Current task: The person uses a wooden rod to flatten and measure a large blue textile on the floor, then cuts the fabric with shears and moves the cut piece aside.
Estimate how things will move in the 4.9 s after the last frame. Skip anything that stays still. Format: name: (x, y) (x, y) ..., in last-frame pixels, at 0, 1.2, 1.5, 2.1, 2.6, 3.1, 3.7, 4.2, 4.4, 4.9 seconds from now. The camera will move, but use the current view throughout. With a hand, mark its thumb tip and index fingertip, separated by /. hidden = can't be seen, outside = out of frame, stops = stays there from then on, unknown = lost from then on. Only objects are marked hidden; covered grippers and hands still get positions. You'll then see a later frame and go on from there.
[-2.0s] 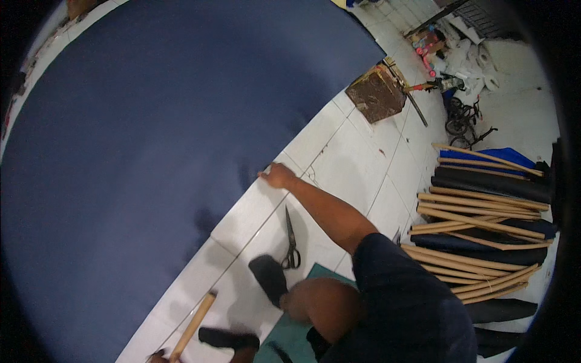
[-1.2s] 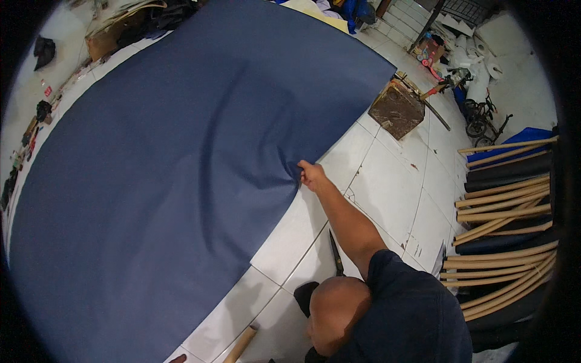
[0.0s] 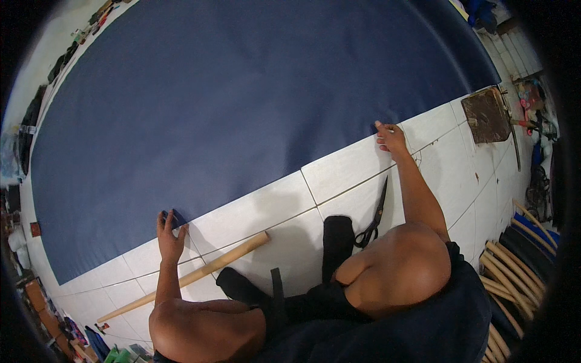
large blue fabric sheet: (236, 104) (159, 114) (177, 105) stops
long tan cardboard tube: (182, 281) (182, 281) (172, 280) (129, 221) (155, 211) (153, 124) (122, 106) (100, 226) (100, 235) (83, 152)
left hand: (184, 227)/(171, 211) (184, 219)/(175, 209) (161, 277)/(157, 297) (122, 214)/(125, 224) (152, 224)/(141, 227) (145, 217)/(137, 222) (138, 203)/(124, 212) stops
right hand: (378, 121)/(382, 129) (312, 169)/(296, 162) (318, 165)/(307, 152) (224, 200)/(208, 185) (255, 178)/(238, 168) (261, 130)/(251, 114) (156, 126)/(156, 110) (121, 219)/(114, 210) (115, 225)/(107, 219) (106, 153)/(103, 143)

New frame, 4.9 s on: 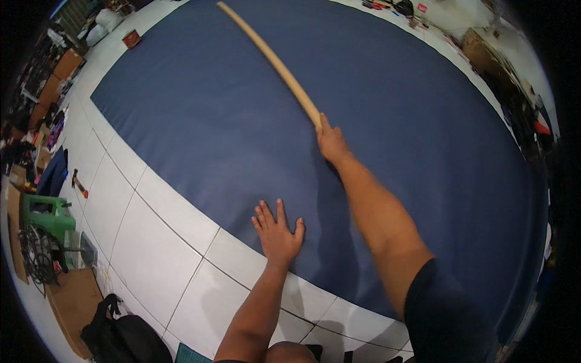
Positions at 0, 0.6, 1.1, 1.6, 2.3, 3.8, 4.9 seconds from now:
long tan cardboard tube: (292, 83) (456, 187) (490, 245) (399, 192) (487, 248) (259, 250) (286, 297)
left hand: (299, 220)/(277, 201) (290, 215)/(270, 196) (304, 245)/(283, 225) (303, 246)/(281, 226) (303, 247)/(283, 227) (257, 249)/(240, 237) (338, 289)/(353, 273)
right hand: (319, 129)/(324, 114) (442, 269)/(454, 258) (454, 297)/(464, 289) (411, 239)/(414, 220) (456, 300)/(466, 291) (345, 314)/(344, 296) outside

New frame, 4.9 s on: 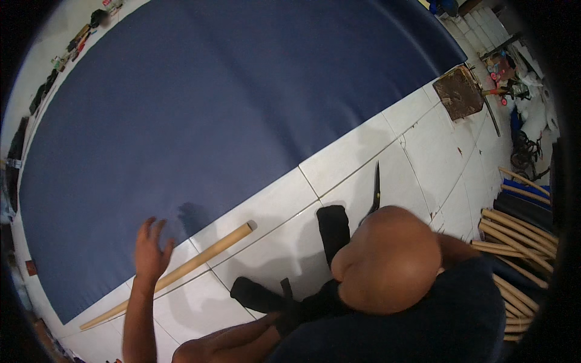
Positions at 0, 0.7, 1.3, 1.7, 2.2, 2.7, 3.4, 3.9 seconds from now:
large black shears: (376, 198) (373, 193) (331, 175) (317, 198) (314, 198) (307, 193) (280, 157) (264, 136)
left hand: (170, 241)/(161, 222) (283, 184)/(287, 167) (285, 177)/(286, 170) (290, 173)/(287, 168) (289, 172)/(288, 169) (288, 173)/(287, 171) (292, 193)/(286, 178) (290, 198)/(282, 177)
right hand: (379, 217)/(380, 217) (349, 244)/(352, 243) (358, 227)/(364, 221) (319, 211)/(327, 219) (313, 209)/(322, 216) (309, 206)/(317, 212) (284, 170)/(291, 181) (265, 144)/(276, 160)

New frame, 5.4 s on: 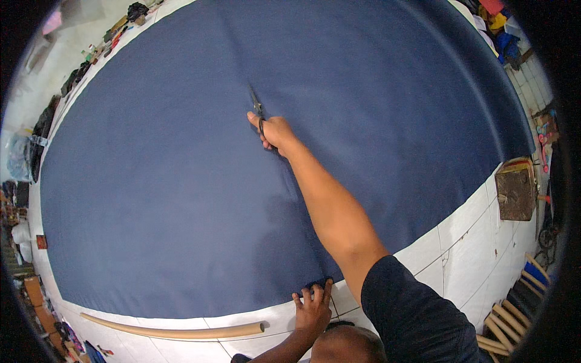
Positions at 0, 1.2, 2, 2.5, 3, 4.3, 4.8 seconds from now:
large black shears: (260, 111) (241, 89) (216, 10) (210, 7) (209, 16) outside outside
left hand: (326, 308)/(329, 283) (282, 182)/(252, 163) (289, 193)/(260, 173) (209, 73)/(198, 71) (208, 57)/(193, 53) (212, 65)/(198, 62) (210, 64)/(196, 61)
right hand: (248, 115)/(261, 136) (248, 135)/(263, 147) (219, 57)/(231, 74) (218, 53)/(227, 65) (215, 51)/(226, 65) (203, 6)/(210, 11) (219, 14)/(225, 20)

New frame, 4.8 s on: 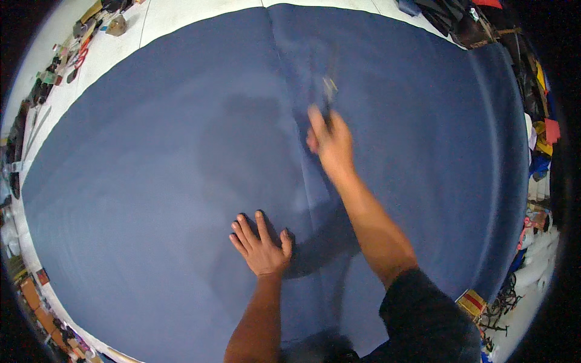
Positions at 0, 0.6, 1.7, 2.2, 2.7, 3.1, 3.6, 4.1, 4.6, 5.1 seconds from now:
large blue fabric sheet: (295, 181) (295, 181) (295, 181) (352, 314) (430, 294) (495, 304) (521, 305) hidden hidden hidden
large black shears: (329, 89) (391, 303) outside outside stops
left hand: (282, 231)/(257, 213) (277, 213)/(250, 195) outside outside outside outside (478, 359)/(478, 347) unknown
right hand: (313, 118)/(317, 130) (366, 304)/(382, 299) (349, 353)/(355, 351) (351, 348)/(355, 342) (397, 346)/(390, 339) outside/(439, 362) unknown

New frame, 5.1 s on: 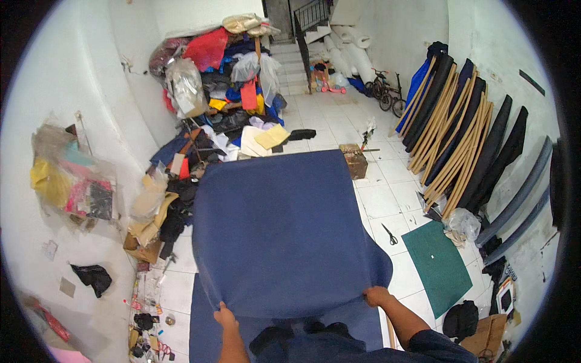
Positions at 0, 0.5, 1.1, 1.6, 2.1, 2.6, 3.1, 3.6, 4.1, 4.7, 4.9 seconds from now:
large blue fabric sheet: (283, 234) (283, 298) outside hidden hidden hidden hidden hidden hidden hidden hidden
left hand: (221, 303)/(222, 306) outside outside unknown
right hand: (366, 298)/(364, 295) outside/(377, 360) outside unknown

